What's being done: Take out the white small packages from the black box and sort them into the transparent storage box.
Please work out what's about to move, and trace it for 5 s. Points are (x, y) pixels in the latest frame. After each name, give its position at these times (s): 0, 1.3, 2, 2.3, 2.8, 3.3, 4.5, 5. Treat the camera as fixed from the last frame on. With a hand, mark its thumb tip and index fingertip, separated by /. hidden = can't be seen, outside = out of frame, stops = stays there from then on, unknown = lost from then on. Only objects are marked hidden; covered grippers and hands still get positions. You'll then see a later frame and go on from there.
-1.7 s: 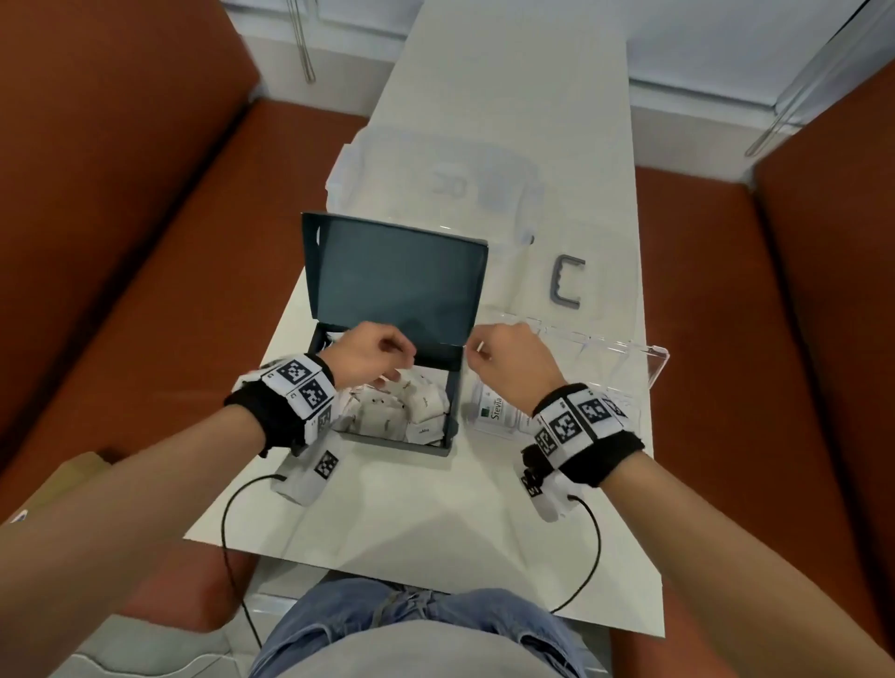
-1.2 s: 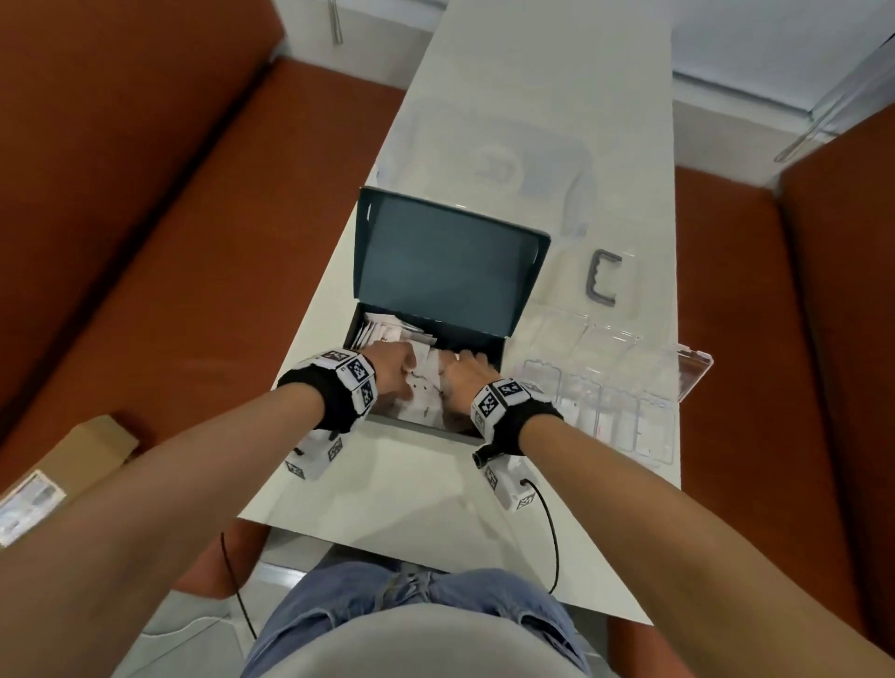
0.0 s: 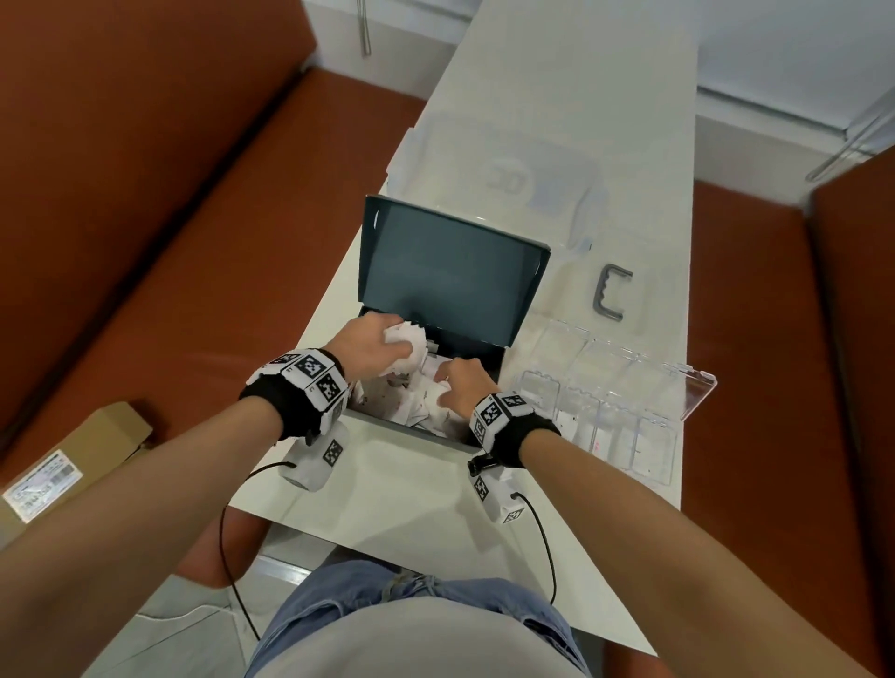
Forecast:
bunch of small white packets: (406, 345) (443, 338) (496, 335) (517, 341) (580, 373) (589, 379) (578, 384) (580, 378)
small white packet: hidden hidden (511, 318) (584, 342) (673, 436) (648, 454) hidden hidden
small white packet: hidden hidden hidden (529, 321) (598, 358) (607, 365) (596, 367) (597, 361)
left hand: (406, 347)/(407, 336) (452, 327)/(458, 320) (514, 330)/(510, 321) (534, 333)/(530, 332) (598, 369)/(594, 365) (606, 373)/(602, 369) (596, 380)/(588, 373) (598, 374)/(590, 368)
right hand: (443, 395)/(438, 378) (455, 338)/(459, 342) (519, 309)/(527, 304) (606, 336)/(609, 331) (692, 422)/(684, 423) (675, 432)/(658, 430) (628, 457)/(640, 450) (640, 451)/(645, 445)

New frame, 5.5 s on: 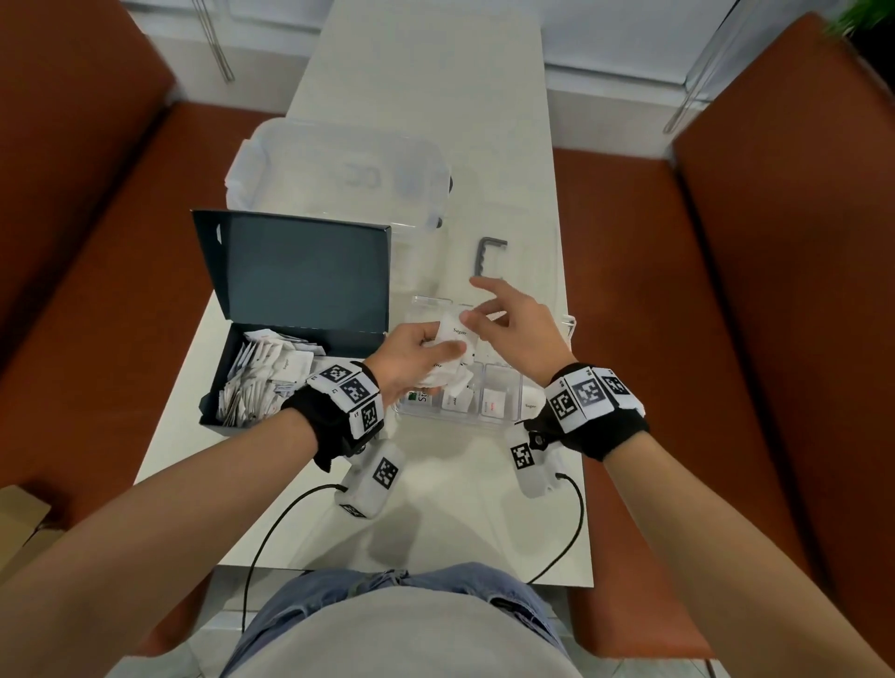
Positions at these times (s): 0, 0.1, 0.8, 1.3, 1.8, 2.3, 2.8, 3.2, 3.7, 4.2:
bunch of small white packets: (450, 356) (454, 359) (452, 373) (449, 375) (449, 377) (447, 376) (442, 369) (455, 357) (452, 355) (461, 363)
small white packet: (454, 331) (461, 328) (540, 391) (536, 402) (535, 405) (534, 407) (534, 407) (534, 407) (534, 407) hidden
small white packet: hidden hidden hidden hidden hidden hidden hidden hidden (507, 356) (538, 397)
left hand: (463, 344)/(468, 341) (470, 346)/(473, 339) (472, 345)/(473, 342) (466, 348)/(469, 346) (467, 348)/(469, 346) (463, 343)/(465, 348) (451, 321)/(464, 340) (461, 369)/(467, 330) (474, 372)/(475, 342) (480, 378)/(482, 349)
right hand: (462, 311)/(465, 285) (465, 323)/(461, 308) (552, 372)/(539, 376) (546, 385)/(530, 384) (523, 407)/(524, 393) (542, 360)/(532, 367) (441, 356)/(453, 333) (462, 335)/(466, 326) (511, 344)/(510, 336) (546, 387)/(535, 387)

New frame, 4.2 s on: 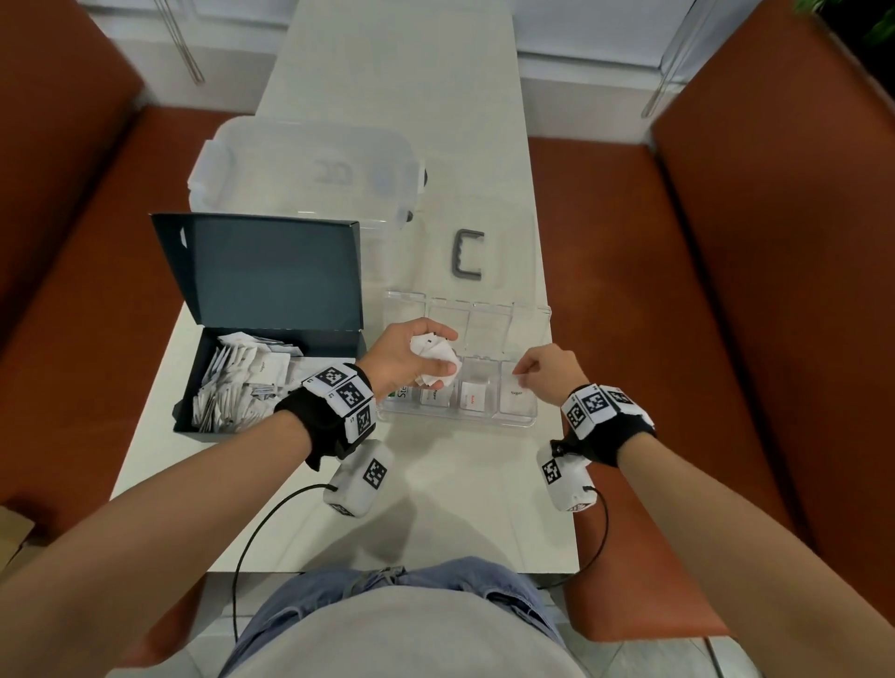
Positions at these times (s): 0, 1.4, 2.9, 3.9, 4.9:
bunch of small white packets: (435, 356) (425, 357) (381, 346) (394, 346) (367, 346)
small white packet: hidden hidden hidden (417, 327) (437, 389)
left hand: (454, 371)/(456, 341) (417, 351)/(439, 337) (387, 343)/(388, 319) (407, 337)/(404, 321) (390, 338)/(389, 324)
right hand: (525, 376)/(514, 377) (459, 327)/(453, 331) (442, 368)/(433, 370) (412, 338)/(407, 322) (451, 368)/(445, 374)

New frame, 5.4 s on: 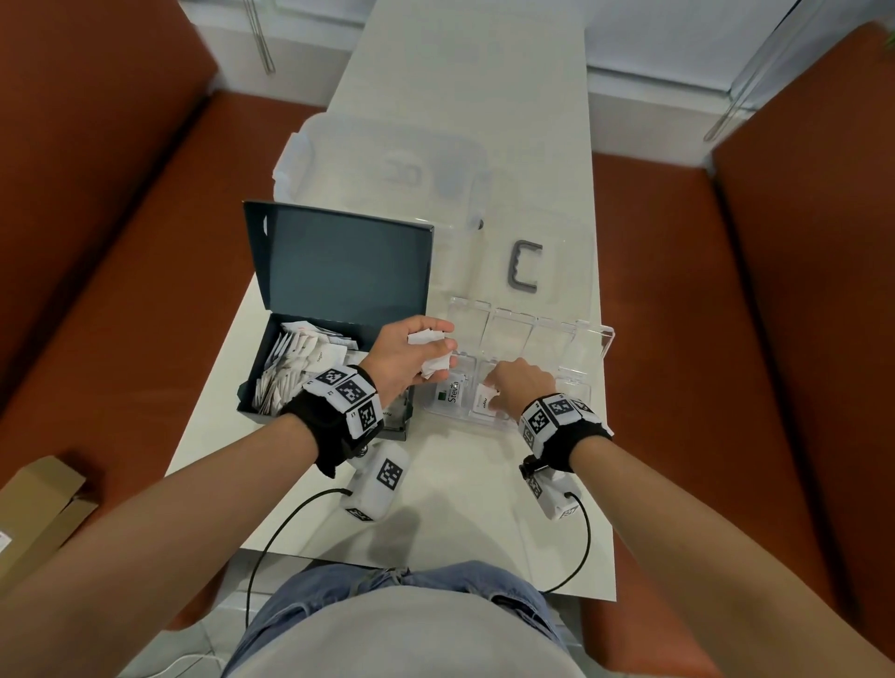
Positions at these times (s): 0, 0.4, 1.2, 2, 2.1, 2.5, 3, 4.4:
bunch of small white packets: (432, 350) (430, 350) (427, 350) (454, 340) (454, 339) (439, 343) (435, 349) (433, 351)
small white packet: hidden hidden hidden (481, 344) (480, 343) (503, 370) (487, 398) (485, 397)
left hand: (454, 344)/(453, 330) (451, 345)/(452, 330) (449, 343)/(448, 330) (472, 351)/(476, 318) (473, 349)/(474, 317) (459, 350)/(458, 322) (456, 358)/(455, 328) (453, 358)/(452, 331)
right hand: (493, 402)/(488, 379) (513, 377)/(494, 371) (481, 397)/(486, 377) (477, 332)/(481, 319) (478, 335)/(485, 325) (519, 356)/(509, 350) (494, 392)/(482, 384) (476, 393)/(487, 375)

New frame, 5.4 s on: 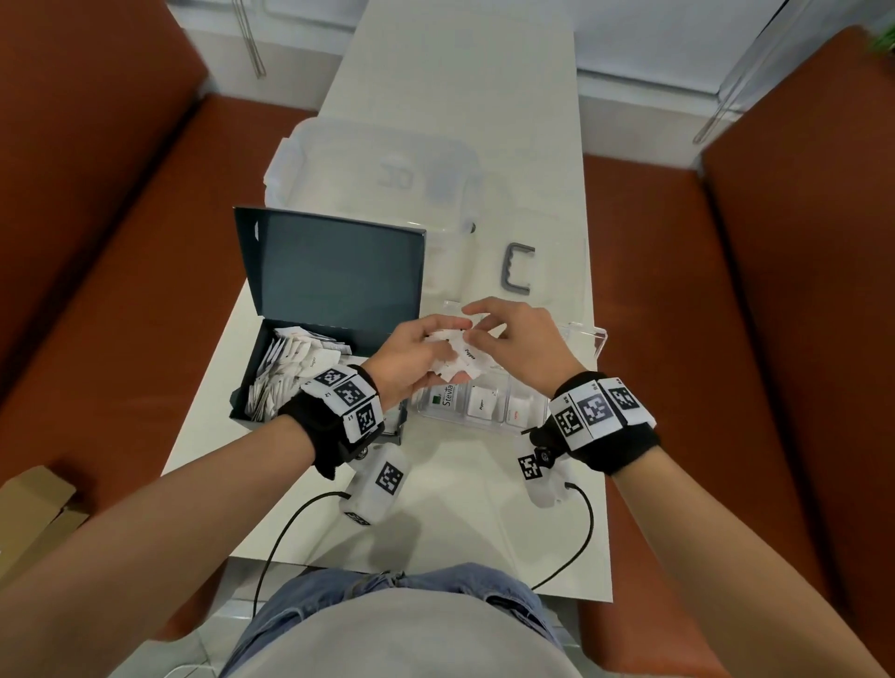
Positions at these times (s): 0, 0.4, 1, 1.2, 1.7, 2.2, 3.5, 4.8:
bunch of small white packets: (454, 356) (453, 352) (437, 354) (437, 354) (435, 353) (440, 350) (425, 356) (443, 350)
small white packet: hidden (504, 347) (483, 399) (482, 400) (479, 401) (481, 403) hidden hidden
small white packet: hidden (471, 356) (455, 357) (455, 356) (453, 356) (467, 356) (481, 400) (481, 402)
left hand: (455, 357)/(473, 329) (462, 356)/(467, 330) (441, 358)/(446, 332) (441, 357)/(445, 332) (440, 357)/(443, 332) (456, 350)/(455, 326) (444, 347)/(446, 333) (461, 355)/(463, 331)
right hand: (464, 330)/(461, 310) (501, 330)/(494, 322) (499, 379)/(488, 383) (498, 376)/(491, 378) (490, 386)/(489, 380) (471, 336)/(469, 332) (491, 393)/(484, 381) (475, 345)/(482, 341)

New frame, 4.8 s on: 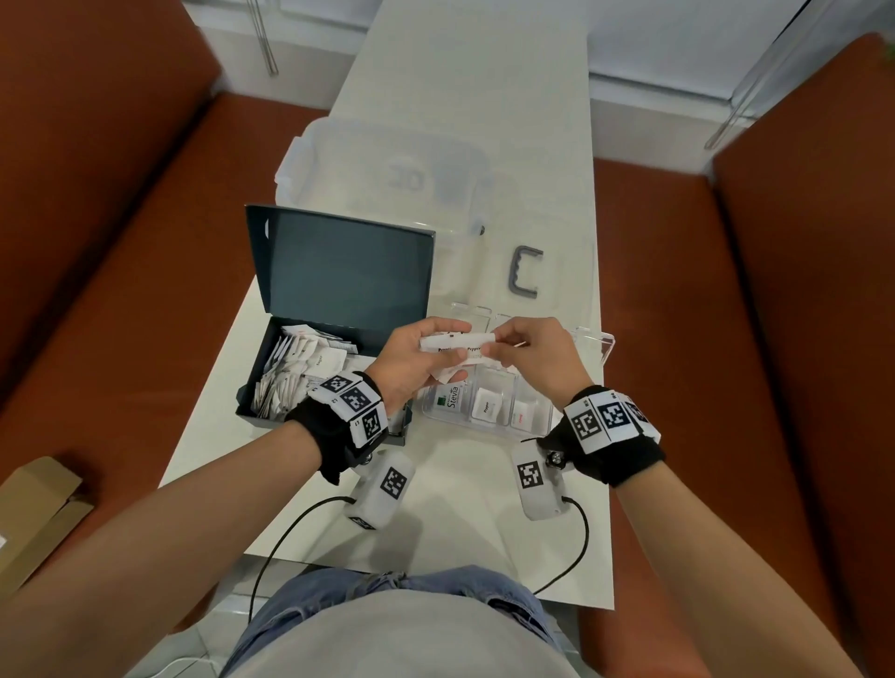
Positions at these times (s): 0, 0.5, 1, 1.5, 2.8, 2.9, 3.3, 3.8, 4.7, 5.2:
bunch of small white packets: (450, 352) (436, 356) (431, 359) (437, 360) (435, 358) (436, 357) (437, 361) (435, 361) (445, 367) (438, 367)
small white packet: (477, 345) (489, 396) (484, 404) (487, 405) hidden hidden hidden hidden hidden hidden
small white packet: hidden hidden hidden hidden hidden hidden hidden hidden (504, 361) (503, 392)
left hand: (468, 358)/(470, 333) (455, 355)/(459, 335) (447, 357)/(454, 338) (426, 363)/(456, 336) (451, 366)/(448, 343) (450, 365)/(447, 344) (455, 359)/(452, 343) (434, 343)/(445, 336) (452, 361)/(461, 344) (447, 358)/(454, 344)
right hand: (482, 348)/(489, 343) (504, 375)/(492, 374) (487, 387)/(488, 379) (496, 351)/(491, 360) (506, 386)/(490, 390) (504, 388)/(488, 390) (492, 390)/(493, 382) (496, 379)/(489, 381) (526, 352)/(513, 346) (503, 365)/(502, 371)

